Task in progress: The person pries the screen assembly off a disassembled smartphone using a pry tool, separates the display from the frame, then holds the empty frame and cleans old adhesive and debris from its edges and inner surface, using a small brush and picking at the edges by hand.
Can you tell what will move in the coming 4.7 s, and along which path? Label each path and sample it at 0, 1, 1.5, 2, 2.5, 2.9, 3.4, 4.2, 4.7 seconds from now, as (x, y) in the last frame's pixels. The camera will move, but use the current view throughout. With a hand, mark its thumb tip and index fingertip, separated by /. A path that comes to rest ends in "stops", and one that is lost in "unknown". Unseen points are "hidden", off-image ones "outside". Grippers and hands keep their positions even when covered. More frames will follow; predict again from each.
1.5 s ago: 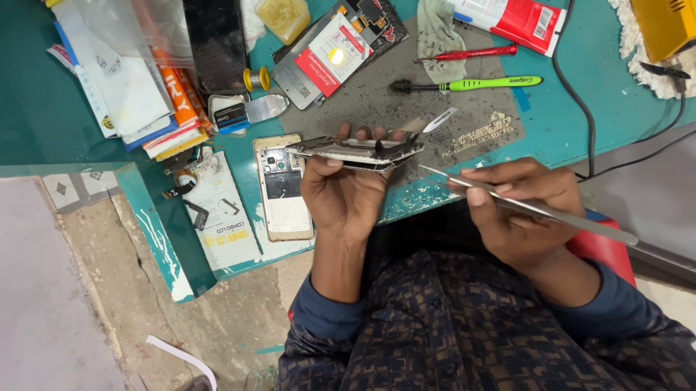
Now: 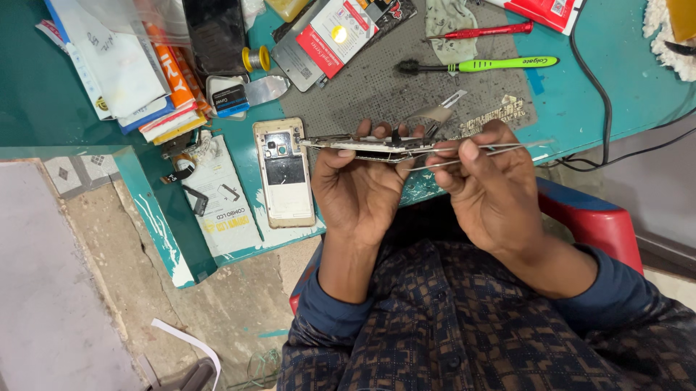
white smartphone frame: (368, 144) (360, 176) (358, 214) hidden hidden hidden (363, 191) (339, 187) (308, 218)
phone display panel: (375, 159) (367, 194) (348, 248) hidden hidden hidden (290, 234) (302, 219) (277, 229)
long metal tweezers: (484, 153) (540, 240) outside hidden hidden hidden (482, 194) (487, 262) (437, 271)
left hand: (349, 151)/(368, 127) (324, 185)/(349, 156) (314, 240)/(347, 142) unknown
right hand: (475, 147)/(477, 139) (524, 254)/(540, 228) (576, 302)/(667, 299) unknown

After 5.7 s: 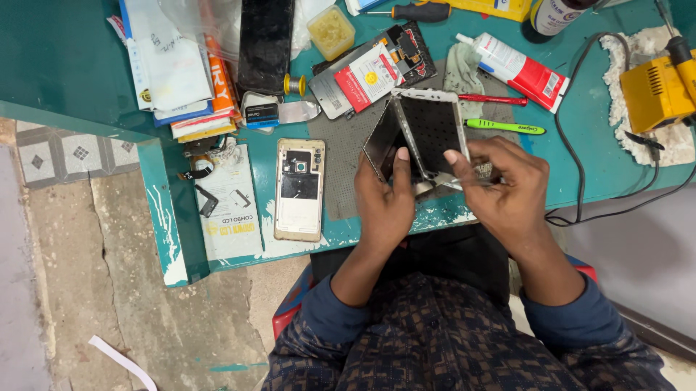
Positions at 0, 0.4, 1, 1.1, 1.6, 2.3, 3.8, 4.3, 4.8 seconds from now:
white smartphone frame: (432, 136) (439, 128) (429, 143) (429, 142) (428, 159) (427, 154) (413, 152) stops
phone display panel: (386, 144) (398, 142) (429, 141) (428, 140) (431, 157) (429, 151) (434, 140) stops
long metal tweezers: (478, 182) (497, 156) (499, 142) (496, 142) (490, 147) (495, 142) hidden hidden (463, 227)
left hand: (405, 153)/(398, 138) (409, 152)/(402, 121) (415, 150)/(398, 120) (415, 151)/(396, 120) (404, 158)/(406, 123) (404, 161)/(404, 114) (421, 168)/(392, 114) (412, 172)/(391, 112) (412, 163)/(396, 114)
right hand: (451, 156)/(466, 148) (458, 142)/(463, 137) (466, 137)/(466, 130) (466, 132)/(463, 143) (456, 152)/(454, 165) (457, 155)/(452, 155) (486, 192)/(470, 155) (492, 183)/(479, 149) (463, 189)/(454, 164)

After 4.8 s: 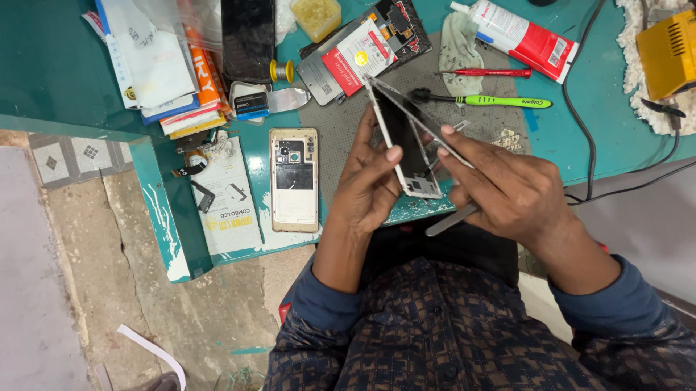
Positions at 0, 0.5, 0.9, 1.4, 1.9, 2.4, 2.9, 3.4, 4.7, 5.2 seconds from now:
white smartphone frame: (402, 138) (408, 138) (407, 140) (401, 137) (385, 146) (355, 157) (362, 164) (375, 156) (374, 151) (365, 152)
phone display panel: (424, 124) (436, 120) (449, 117) (433, 124) (422, 131) (419, 144) (408, 142) (421, 147) (254, 196) (244, 205)
long metal tweezers: (455, 218) (458, 190) (475, 175) (452, 190) (426, 195) (402, 200) (394, 198) (411, 198) (281, 208) (264, 234)
left hand: (399, 150)/(383, 97) (412, 152)/(387, 101) (409, 154)/(387, 103) (417, 162)/(379, 93) (394, 170)/(364, 101) (366, 181)/(331, 113) (360, 179)/(344, 125) (373, 169)/(361, 124) (367, 168)/(375, 121) (357, 173)/(367, 124)
right hand: (454, 176)/(442, 151) (446, 159)/(457, 135) (457, 158)/(468, 121) (446, 175)/(439, 153) (437, 181)/(417, 164) (413, 200)/(402, 183) (399, 197)/(395, 184) (414, 195)/(413, 184) (258, 204)/(259, 203) (243, 256)/(232, 211)

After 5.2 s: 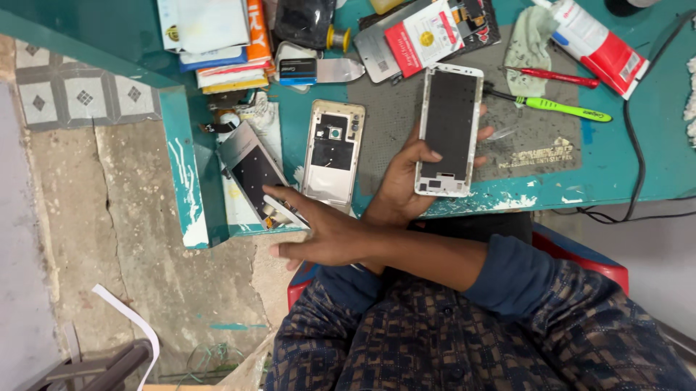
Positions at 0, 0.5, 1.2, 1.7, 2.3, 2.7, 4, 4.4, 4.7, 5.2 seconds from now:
white smartphone frame: (449, 129) (449, 130) (476, 163) (477, 150) (512, 125) (516, 127) (497, 146) stops
long metal tweezers: (299, 220) (316, 206) (591, 82) (639, 63) (608, 96) (624, 108) (573, 138) stops
left hand: (437, 155)/(453, 93) (435, 157)/(458, 94) (440, 124)/(501, 110) (438, 105)/(505, 97) (538, 162)/(483, 70) (540, 160)/(498, 76) (503, 125)/(496, 118) (504, 126)/(497, 118) (501, 126)/(494, 119) (498, 128)/(493, 119)
right hand: (269, 248)/(257, 182) (301, 247)/(292, 190) (592, 85)/(597, 79) (641, 79)/(633, 81) (616, 115)/(603, 99) (597, 123)/(588, 105) (543, 147)/(535, 130) stops

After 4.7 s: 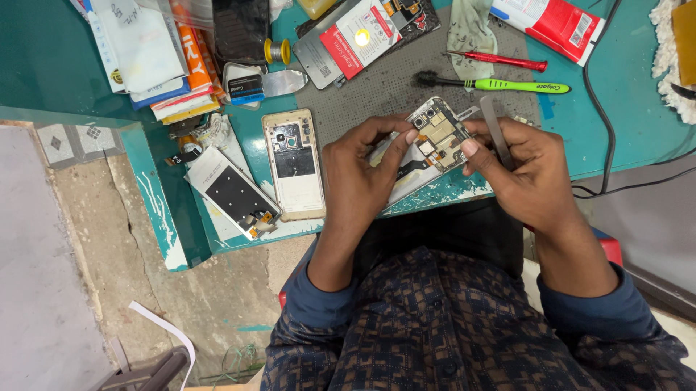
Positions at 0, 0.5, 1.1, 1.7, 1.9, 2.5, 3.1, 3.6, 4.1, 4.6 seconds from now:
white smartphone frame: (419, 154) (421, 153) (412, 145) (409, 130) (418, 118) (405, 123) (368, 143) (373, 158) (379, 176) (377, 178)
long metal tweezers: (497, 135) (499, 133) (483, 121) (490, 102) (497, 93) (478, 92) (482, 80) (477, 100) (470, 86) (453, 90)
small flex cable component: hidden hidden hidden hidden (279, 170) (283, 155) stops
left hand: (412, 133)/(406, 125) (412, 134)/(407, 125) (401, 127)/(394, 118) (265, 161)/(259, 160) (265, 165)/(257, 162) (430, 173)/(394, 100) (302, 112)/(373, 70) (312, 124)/(382, 84) (336, 140)/(388, 116) (335, 141)/(387, 116)
right hand: (468, 149)/(463, 130) (470, 147)/(465, 129) (460, 134)/(452, 116) (470, 114)/(471, 102) (479, 105)/(477, 96) (455, 113)/(455, 100) (492, 105)/(479, 74) (471, 105)/(480, 76) (478, 104)/(491, 93) outside

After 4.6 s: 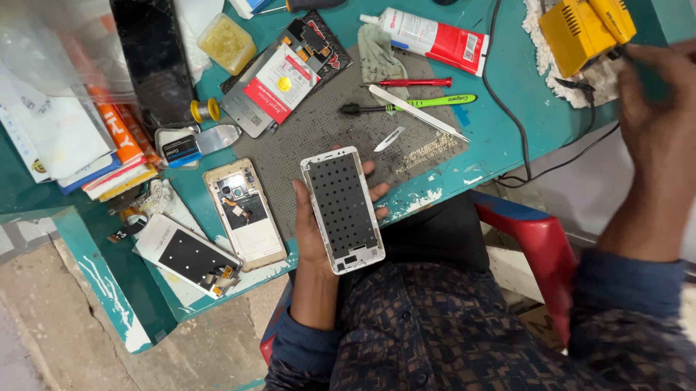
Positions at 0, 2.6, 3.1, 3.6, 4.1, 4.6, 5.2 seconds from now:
white smartphone frame: (343, 211) (318, 227) (334, 237) (335, 228) (340, 227) (349, 242) (354, 248)
small scalpel blade: (389, 139) (389, 139) (385, 146) (392, 141) (386, 139) (422, 141) (374, 174)
left hand: (291, 183)/(339, 147) (253, 206)/(307, 147) (281, 208)/(327, 165) (281, 198)/(328, 158) (280, 193)/(332, 156) (277, 209)/(344, 159) (285, 222)/(354, 166)

